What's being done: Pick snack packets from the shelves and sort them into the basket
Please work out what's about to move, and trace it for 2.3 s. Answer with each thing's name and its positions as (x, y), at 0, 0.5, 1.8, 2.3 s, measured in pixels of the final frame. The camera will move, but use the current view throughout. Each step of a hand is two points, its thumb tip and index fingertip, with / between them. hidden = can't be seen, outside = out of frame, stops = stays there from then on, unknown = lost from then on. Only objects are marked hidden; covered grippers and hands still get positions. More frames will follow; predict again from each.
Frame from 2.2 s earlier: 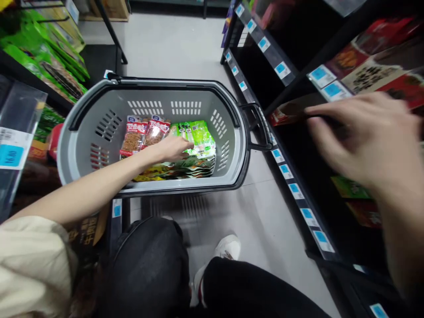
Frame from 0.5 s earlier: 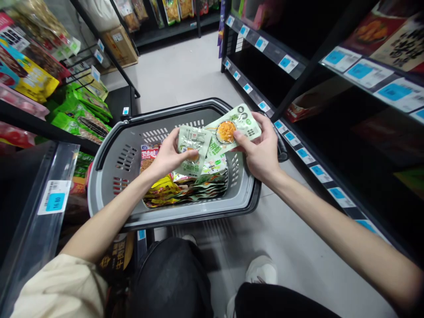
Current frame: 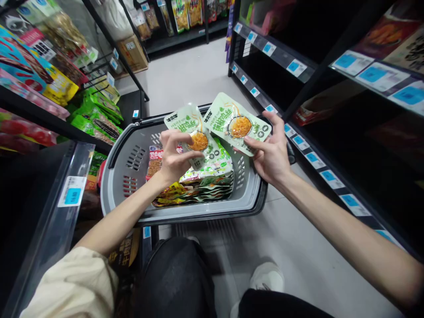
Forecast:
pale green snack packet: (191, 134) (200, 134) (202, 134) (210, 145)
pale green snack packet: (237, 125) (221, 155) (250, 130) (234, 144)
left hand: (200, 151)/(198, 153) (207, 168)/(202, 169) (200, 139)/(197, 143) (210, 146)/(203, 148)
right hand: (241, 137)/(254, 111) (216, 164)/(216, 151) (250, 131)/(251, 114) (231, 144)/(233, 138)

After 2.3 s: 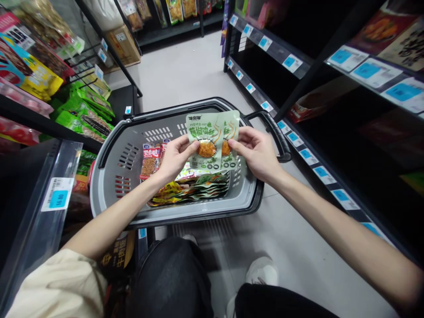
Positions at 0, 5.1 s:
grey shopping basket: (178, 164) (188, 159)
pale green snack packet: (205, 142) outside
left hand: (205, 143)/(198, 146) (249, 213)/(267, 184)

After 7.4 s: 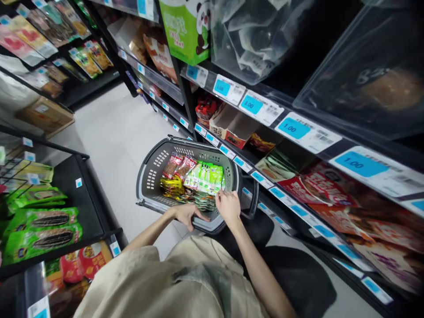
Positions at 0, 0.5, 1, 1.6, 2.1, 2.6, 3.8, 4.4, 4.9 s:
bright green snack packet: hidden hidden hidden hidden hidden (242, 197) (235, 199) (236, 200) (209, 174)
left hand: (191, 231)/(209, 223) (198, 217)/(203, 211) (218, 181)/(213, 168) (213, 182)/(217, 171) (217, 178)/(222, 183) (238, 195)/(245, 197) (241, 191)/(235, 185) (241, 197)/(233, 188) (223, 165)/(219, 167)
right hand: (219, 193)/(219, 196) (217, 195)/(216, 200) (216, 208)/(215, 212) (220, 225)/(214, 219) (223, 221)/(218, 215) (238, 209)/(236, 199) (234, 209)/(230, 200) (234, 210)/(230, 202) (234, 210)/(229, 208)

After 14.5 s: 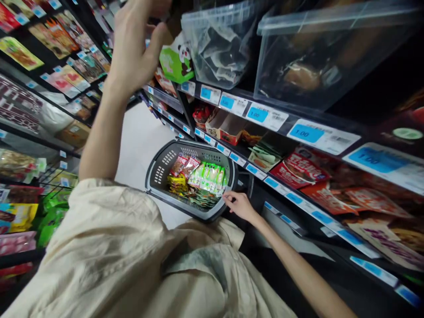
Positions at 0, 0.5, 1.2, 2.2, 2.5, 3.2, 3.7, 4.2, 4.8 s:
red snack packet: hidden hidden (201, 161) (244, 192) (244, 192) (204, 160) (217, 167) (238, 176) (244, 195)
left hand: (148, 24)/(172, 8) (189, 172)/(188, 165) (201, 168)/(199, 164) (241, 186)/(233, 191) (241, 187)/(232, 192) (210, 155)/(212, 168) (221, 160)/(218, 171) (233, 170)/(228, 177) (232, 173)/(235, 189)
right hand: (224, 198)/(222, 199) (224, 198)/(222, 199) (224, 198)/(226, 184) (251, 188)/(241, 203) (251, 188)/(242, 203) (251, 187)/(236, 198) (249, 187)/(235, 196) (238, 191)/(236, 197) (239, 200)/(240, 191)

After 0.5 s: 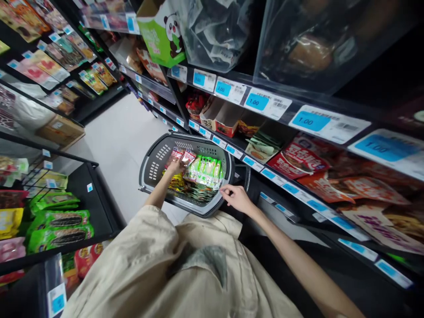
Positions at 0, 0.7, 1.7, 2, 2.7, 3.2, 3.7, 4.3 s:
red snack packet: hidden (197, 155) (241, 185) (242, 185) (200, 154) (213, 161) (235, 169) (242, 188)
left hand: (184, 167)/(183, 160) (197, 163)/(195, 159) (238, 179)/(230, 185) (239, 180)/(229, 186) (205, 149)/(208, 162) (218, 153)/(215, 165) (230, 164)/(225, 171) (229, 167)/(232, 183)
right hand: (222, 192)/(220, 193) (221, 192)/(223, 178) (248, 181)/(238, 196) (249, 181)/(239, 195) (249, 180)/(233, 191) (246, 180)/(233, 189) (236, 185)/(233, 190) (236, 194)/(237, 184)

